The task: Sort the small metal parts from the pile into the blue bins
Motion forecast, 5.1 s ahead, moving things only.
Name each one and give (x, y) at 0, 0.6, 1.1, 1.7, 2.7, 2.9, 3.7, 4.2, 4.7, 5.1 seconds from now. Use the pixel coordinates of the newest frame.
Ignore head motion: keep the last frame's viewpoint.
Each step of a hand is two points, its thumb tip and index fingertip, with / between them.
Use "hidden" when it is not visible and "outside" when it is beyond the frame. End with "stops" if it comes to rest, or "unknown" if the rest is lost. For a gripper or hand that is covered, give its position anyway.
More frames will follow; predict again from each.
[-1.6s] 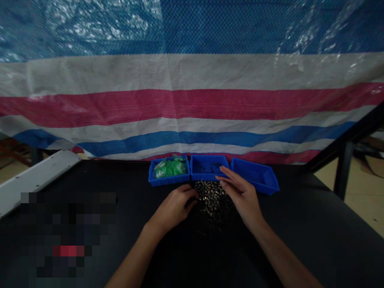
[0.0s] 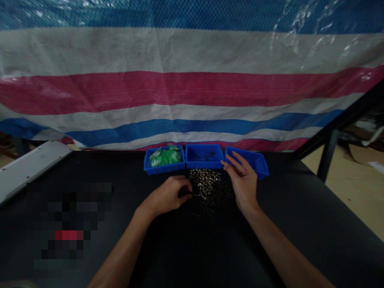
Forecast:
left hand: (189, 195)/(192, 193) (193, 179)/(193, 178) (188, 179)/(190, 179) (175, 191)/(185, 185) (196, 187)/(192, 176) (196, 187)/(194, 178) (187, 181)/(189, 180) (194, 185)/(196, 184) (194, 186)/(197, 187) (195, 195)/(192, 190)
right hand: (224, 163)/(231, 153) (205, 180)/(202, 172) (205, 178)/(203, 170) (208, 175)/(207, 162) (199, 191)/(193, 183) (199, 191)/(197, 188) (206, 177)/(203, 169) (200, 188)/(197, 179) (200, 191)/(198, 184) (205, 178)/(207, 156)

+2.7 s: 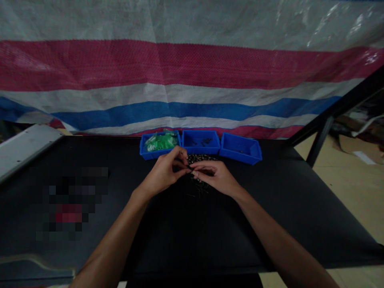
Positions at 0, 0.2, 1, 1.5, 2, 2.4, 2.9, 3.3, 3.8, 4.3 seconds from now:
left hand: (191, 170)/(188, 159) (191, 170)/(190, 161) (182, 165)/(184, 164) (190, 168)/(191, 168) (190, 170)/(192, 170) (190, 178)/(188, 174) (183, 167)/(186, 168) (188, 163)/(188, 160) (192, 167)/(190, 163) (191, 182)/(193, 180)
right hand: (194, 174)/(189, 167) (194, 174)/(192, 171) (202, 161)/(199, 153) (195, 171)/(192, 163) (195, 173)/(193, 168) (200, 162)/(202, 141) (198, 164)/(195, 154) (196, 168)/(192, 160) (195, 171)/(193, 165) (200, 163)/(202, 139)

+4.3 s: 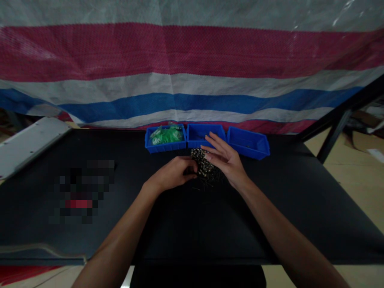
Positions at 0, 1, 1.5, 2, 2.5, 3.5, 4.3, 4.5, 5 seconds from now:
small dark metal screw: hidden hidden (198, 159) (199, 160) (222, 141) hidden hidden hidden hidden
left hand: (196, 175)/(198, 174) (198, 170)/(201, 170) (195, 162)/(197, 160) (198, 161)/(196, 155) (189, 166)/(193, 163) (194, 159)/(196, 160) (197, 166)/(198, 159) (194, 168)/(197, 166) (195, 165)/(197, 165)
right hand: (205, 157)/(208, 132) (208, 156)/(207, 141) (208, 155)/(206, 145) (202, 164)/(198, 158) (221, 142)/(224, 139) (207, 154)/(205, 149) (208, 153)/(209, 139) (209, 153)/(210, 135) (208, 154)/(205, 146)

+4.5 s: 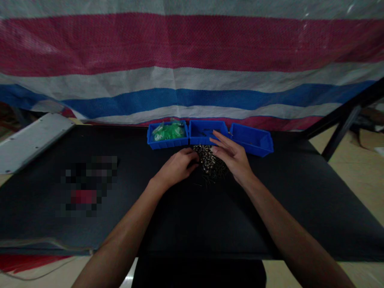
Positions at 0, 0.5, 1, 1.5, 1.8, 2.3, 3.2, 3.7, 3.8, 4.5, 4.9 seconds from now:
small dark metal screw: hidden hidden hidden hidden hidden hidden (195, 150) (202, 154) (203, 154) hidden hidden
left hand: (196, 164)/(199, 162) (197, 161)/(199, 162) (199, 154)/(201, 154) (197, 164)/(200, 160) (197, 162)/(198, 163) (197, 162)/(198, 163) (190, 157)/(196, 153) (199, 157)/(201, 152) (199, 157)/(202, 152) (192, 160)/(194, 161) (198, 156)/(201, 155)
right hand: (211, 149)/(212, 131) (210, 150)/(208, 142) (206, 157)/(203, 151) (211, 151)/(211, 130) (210, 151)/(207, 144) (228, 133)/(224, 127) (228, 138)/(223, 133) (205, 158)/(202, 152) (206, 157)/(203, 151) (210, 151)/(211, 133) (205, 158)/(202, 149)

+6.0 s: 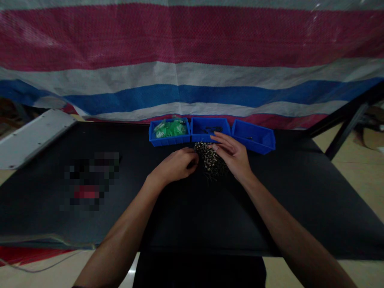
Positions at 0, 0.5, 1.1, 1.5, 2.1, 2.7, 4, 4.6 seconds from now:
left hand: (195, 165)/(197, 166) (194, 163)/(199, 165) (201, 152)/(205, 153) (205, 152)/(204, 153) (204, 165)/(207, 163) (198, 161)/(203, 159) (202, 163)/(204, 160) (194, 163)/(200, 159)
right hand: (213, 146)/(213, 133) (215, 146)/(213, 137) (212, 149)/(209, 144) (209, 156)/(207, 151) (212, 146)/(212, 131) (217, 145)/(214, 136) (230, 136)/(229, 133) (234, 138)/(233, 130)

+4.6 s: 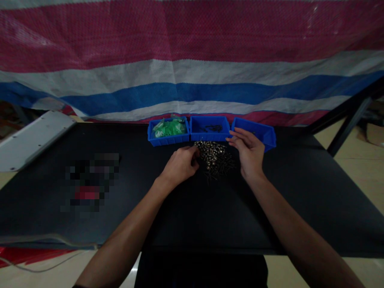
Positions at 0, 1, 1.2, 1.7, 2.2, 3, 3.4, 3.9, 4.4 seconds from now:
small dark metal screw: hidden (206, 152) (211, 137) hidden hidden hidden hidden hidden hidden
left hand: (194, 162)/(200, 158) (205, 156)/(206, 151) (208, 166)/(204, 156) (203, 164)/(205, 164) (200, 155)/(204, 154) (205, 162)/(206, 156) (203, 164)/(207, 163) (200, 157)/(205, 155) (205, 153)/(204, 148)
right hand: (233, 136)/(233, 128) (209, 155)/(207, 151) (212, 142)/(212, 134) (216, 144)/(215, 131) (214, 148)/(211, 141) (212, 149)/(209, 141) (209, 149)/(208, 130) (214, 148)/(211, 139) (211, 155)/(206, 150)

